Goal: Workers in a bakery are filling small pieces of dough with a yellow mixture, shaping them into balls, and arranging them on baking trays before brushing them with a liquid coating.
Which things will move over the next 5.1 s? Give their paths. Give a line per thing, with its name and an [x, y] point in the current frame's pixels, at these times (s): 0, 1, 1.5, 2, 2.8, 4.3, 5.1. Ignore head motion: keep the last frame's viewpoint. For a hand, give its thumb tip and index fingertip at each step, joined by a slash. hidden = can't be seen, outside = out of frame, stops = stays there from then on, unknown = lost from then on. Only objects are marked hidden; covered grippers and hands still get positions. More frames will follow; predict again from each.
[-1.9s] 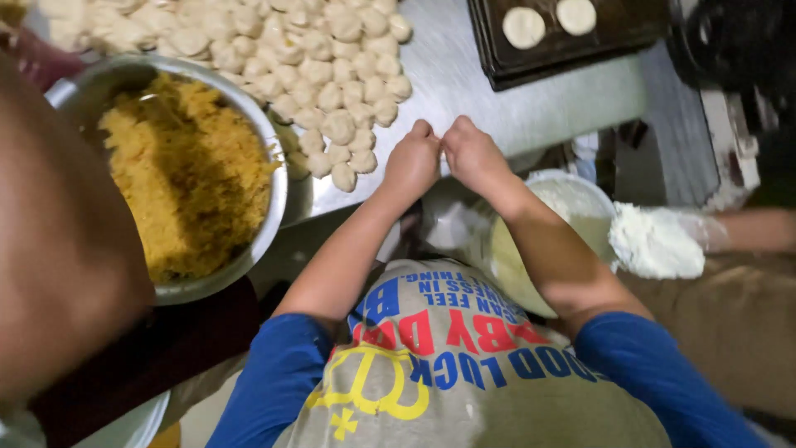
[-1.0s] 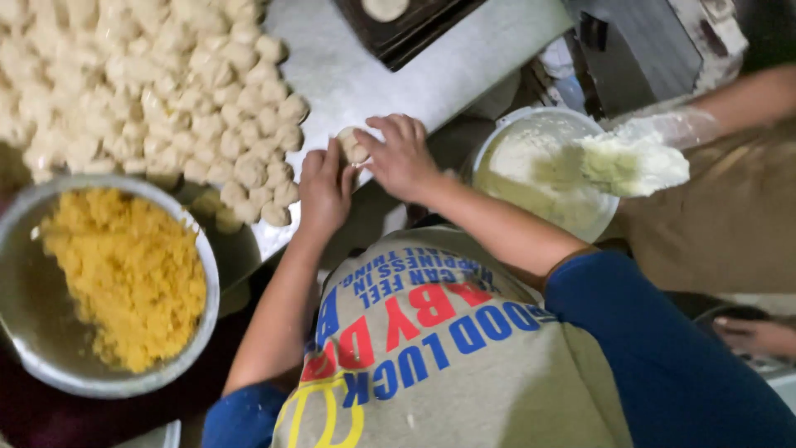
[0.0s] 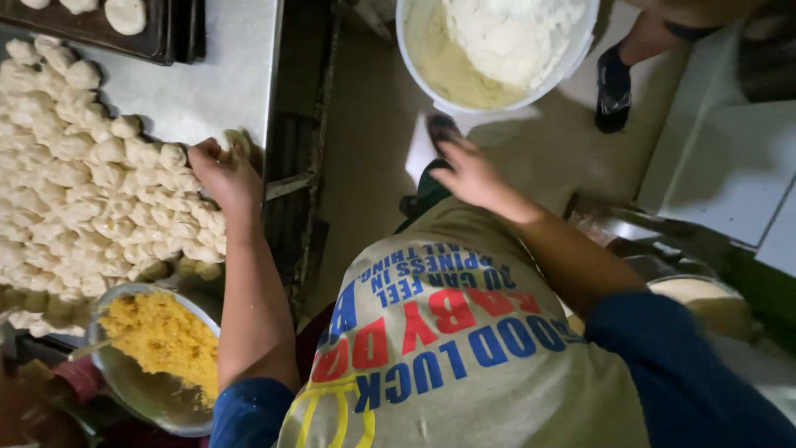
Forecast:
small round dough piece: [233, 148] [391, 179] [181, 52] outside outside stops
small round dough piece: hidden hidden hidden hidden hidden [174, 275] [179, 322]
left hand: [233, 147]/[215, 149] [393, 171]/[391, 160] [165, 38]/[165, 29] outside [201, 169]/[196, 173] [161, 298]/[181, 278] [173, 312]/[167, 359]
right hand: [429, 171]/[435, 140] [551, 225]/[561, 230] [483, 184]/[490, 184] [470, 53]/[480, 46] outside [175, 273]/[167, 279] [173, 319]/[176, 314]

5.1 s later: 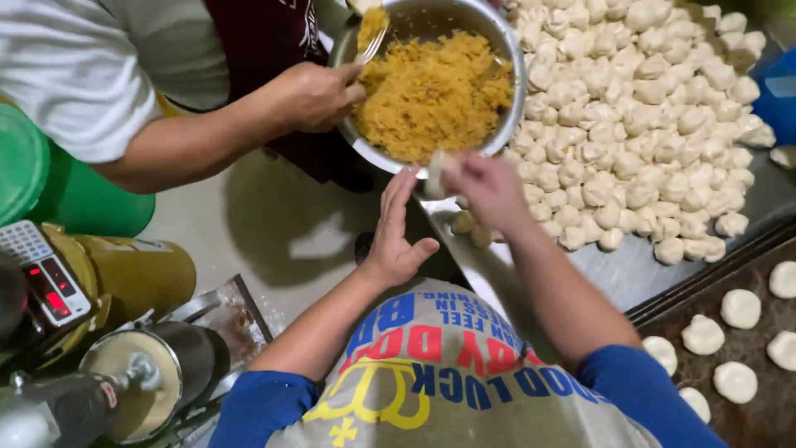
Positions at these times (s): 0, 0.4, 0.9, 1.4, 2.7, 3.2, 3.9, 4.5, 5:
small round dough piece: [438, 174] [376, 90] [414, 78] [529, 186] hidden [545, 301] [553, 301] outside hidden
left hand: [439, 250]/[414, 174] [347, 194]/[372, 173] [360, 139]/[364, 112] [517, 172]/[528, 165] [525, 303]/[527, 301] [532, 299]/[525, 295] [522, 285]/[537, 276] [533, 271]/[539, 258] [479, 230]/[477, 217]
right hand: [445, 176]/[447, 176] [411, 135]/[406, 120] [440, 108]/[449, 90] [541, 200]/[539, 180] [539, 306]/[532, 306] [532, 303]/[538, 302] [529, 300]/[551, 289] outside [769, 293]/[780, 296]

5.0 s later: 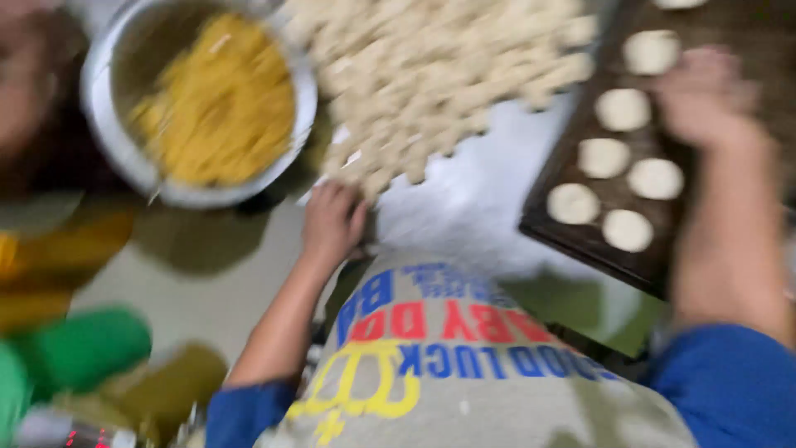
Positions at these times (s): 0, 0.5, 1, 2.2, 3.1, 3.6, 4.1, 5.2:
small round dough piece: hidden [398, 181] [400, 194] [309, 188] [303, 108] [297, 120] [350, 188] [459, 215]
left hand: [365, 203]/[357, 192] [366, 205]/[361, 198] [313, 217]/[320, 208] [242, 282]/[188, 225] [168, 216]/[153, 195] [233, 149]/[231, 132] [321, 197]/[316, 176] [426, 230]/[428, 225]
right hand: [664, 80]/[682, 71] [420, 205]/[416, 177] [333, 218]/[336, 197] [258, 207]/[259, 207] [218, 143]/[217, 124] [255, 147]/[252, 129] [338, 228]/[320, 180] [434, 229]/[440, 232]

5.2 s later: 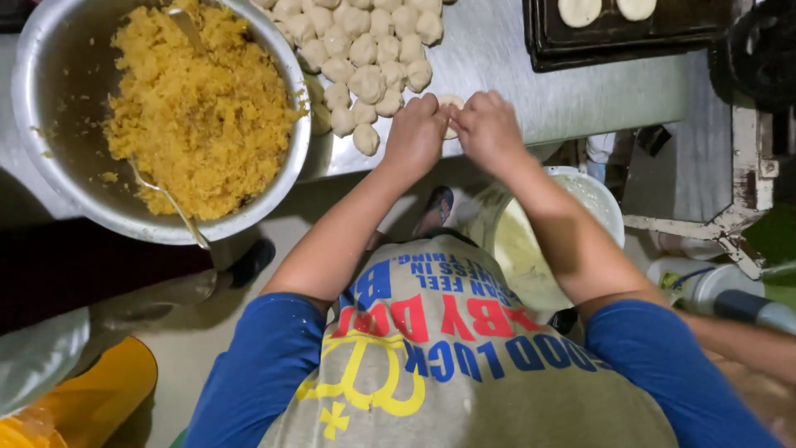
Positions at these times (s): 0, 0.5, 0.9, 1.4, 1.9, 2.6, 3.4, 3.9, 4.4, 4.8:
small round dough piece: [449, 115] [436, 129] outside outside outside outside outside hidden hidden hidden
small round dough piece: hidden hidden [438, 76] [384, 94] [357, 156] [223, 100] [275, 78] [174, 111] [287, 120] [410, 137]
left hand: [449, 123]/[445, 119] [418, 81]/[424, 66] [459, 63]/[457, 56] [387, 90]/[381, 84] [361, 211]/[336, 171] [238, 305]/[188, 295] [245, 88]/[242, 71] [184, 126]/[162, 129] [263, 122]/[261, 116] [418, 146]/[416, 130]
right hand: [450, 124]/[457, 123] [459, 111]/[461, 99] outside [404, 87]/[399, 71] [362, 153]/[361, 149] [218, 142]/[214, 125] [261, 87]/[268, 75] [195, 104]/[162, 104] [300, 137]/[250, 101] [421, 138]/[421, 130]

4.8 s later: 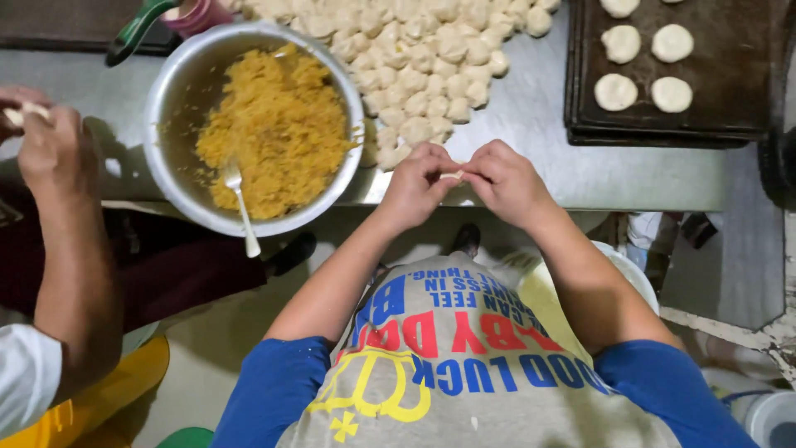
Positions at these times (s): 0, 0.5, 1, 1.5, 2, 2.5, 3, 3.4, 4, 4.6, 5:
small round dough piece: [453, 177] [482, 175] [479, 173] [486, 178] outside [710, 97] stops
small round dough piece: hidden hidden hidden hidden hidden [459, 149] [361, 203] [300, 228] [280, 106] [292, 104] [302, 92]
left hand: [458, 181]/[459, 168] [483, 181]/[481, 172] [483, 173]/[477, 166] [411, 189]/[416, 181] [411, 177]/[406, 176] [448, 148]/[442, 154] [323, 202]/[331, 200] [288, 301]/[185, 250] [226, 313]/[174, 282] [280, 303]/[271, 278] [230, 207]/[212, 183]
right hand: [462, 175]/[463, 168] [505, 178]/[504, 167] [490, 173]/[489, 162] [489, 179]/[498, 170] outside [486, 155]/[488, 126] [372, 203]/[366, 199] [309, 202]/[308, 194] [278, 127]/[276, 112] [296, 119]/[300, 105] [306, 111]/[302, 91]

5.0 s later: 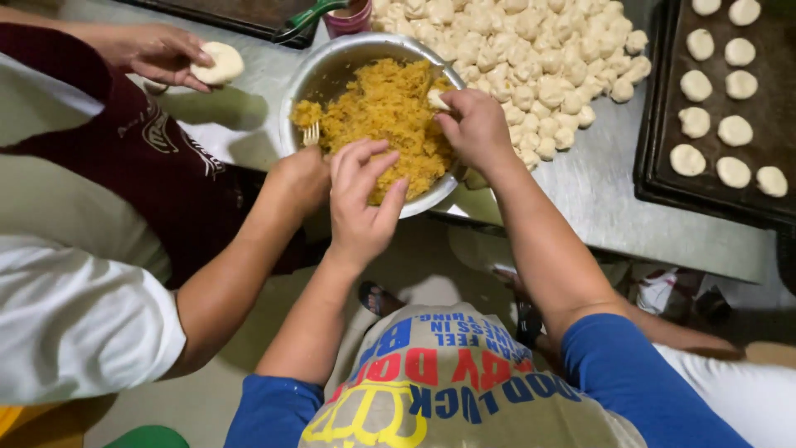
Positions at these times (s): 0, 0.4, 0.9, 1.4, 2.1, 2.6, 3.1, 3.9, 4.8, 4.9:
small round dough piece: [439, 100] [442, 126] [482, 156] [562, 195] [559, 198] [562, 202] outside [776, 144] stops
small round dough piece: hidden hidden hidden hidden hidden hidden hidden [621, 184] [382, 129] [383, 145]
left hand: [405, 178]/[399, 152] [414, 124]/[413, 112] [483, 157]/[480, 134] [580, 195]/[580, 189] [566, 207]/[565, 202] [571, 185]/[575, 165] [577, 148]/[571, 150] [622, 173]/[615, 180] [421, 248]/[401, 231] [418, 241]/[407, 229]
right hand: [438, 117]/[442, 99] [450, 123]/[451, 113] [500, 178]/[500, 131] [583, 193]/[578, 183] [576, 208]/[577, 207] [582, 194]/[583, 184] outside [623, 192]/[624, 195] [385, 145]/[398, 146] [388, 152]/[395, 154]

